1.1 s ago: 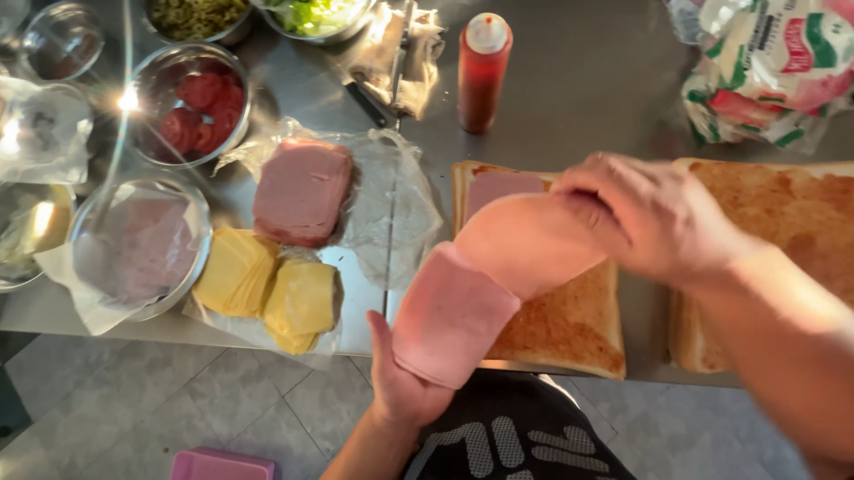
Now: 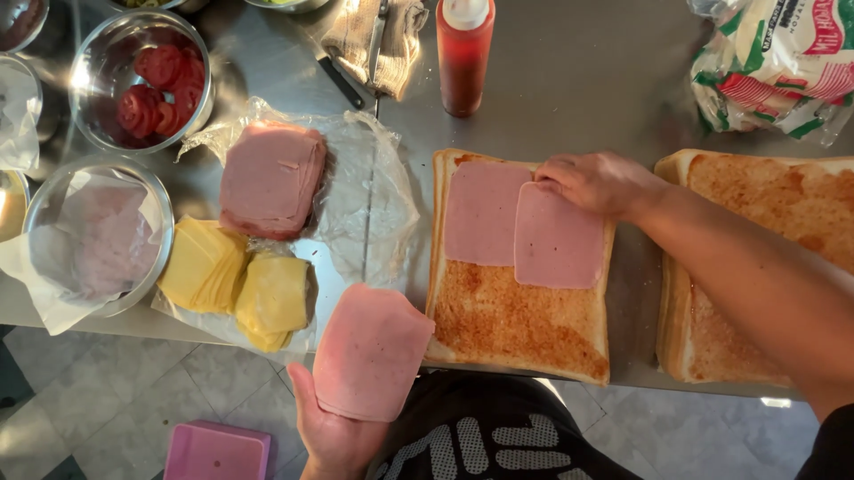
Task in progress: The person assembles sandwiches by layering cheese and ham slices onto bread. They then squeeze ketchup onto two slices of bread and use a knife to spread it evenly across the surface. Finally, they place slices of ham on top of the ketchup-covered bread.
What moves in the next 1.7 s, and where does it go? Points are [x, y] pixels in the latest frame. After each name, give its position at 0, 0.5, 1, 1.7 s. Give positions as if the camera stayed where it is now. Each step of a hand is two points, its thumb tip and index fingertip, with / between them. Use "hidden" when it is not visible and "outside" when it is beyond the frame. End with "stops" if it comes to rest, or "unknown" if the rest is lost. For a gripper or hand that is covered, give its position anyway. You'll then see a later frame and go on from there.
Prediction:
small stack of ham slices: [371, 352] [381, 347] [421, 310] [406, 307]
left hand: [290, 367]/[365, 312] [301, 360]/[376, 306] [356, 324]/[445, 291] [359, 341]/[422, 267]
right hand: [542, 188]/[541, 178] [548, 177]/[545, 168] [429, 378]/[432, 354] [409, 364]/[409, 367]

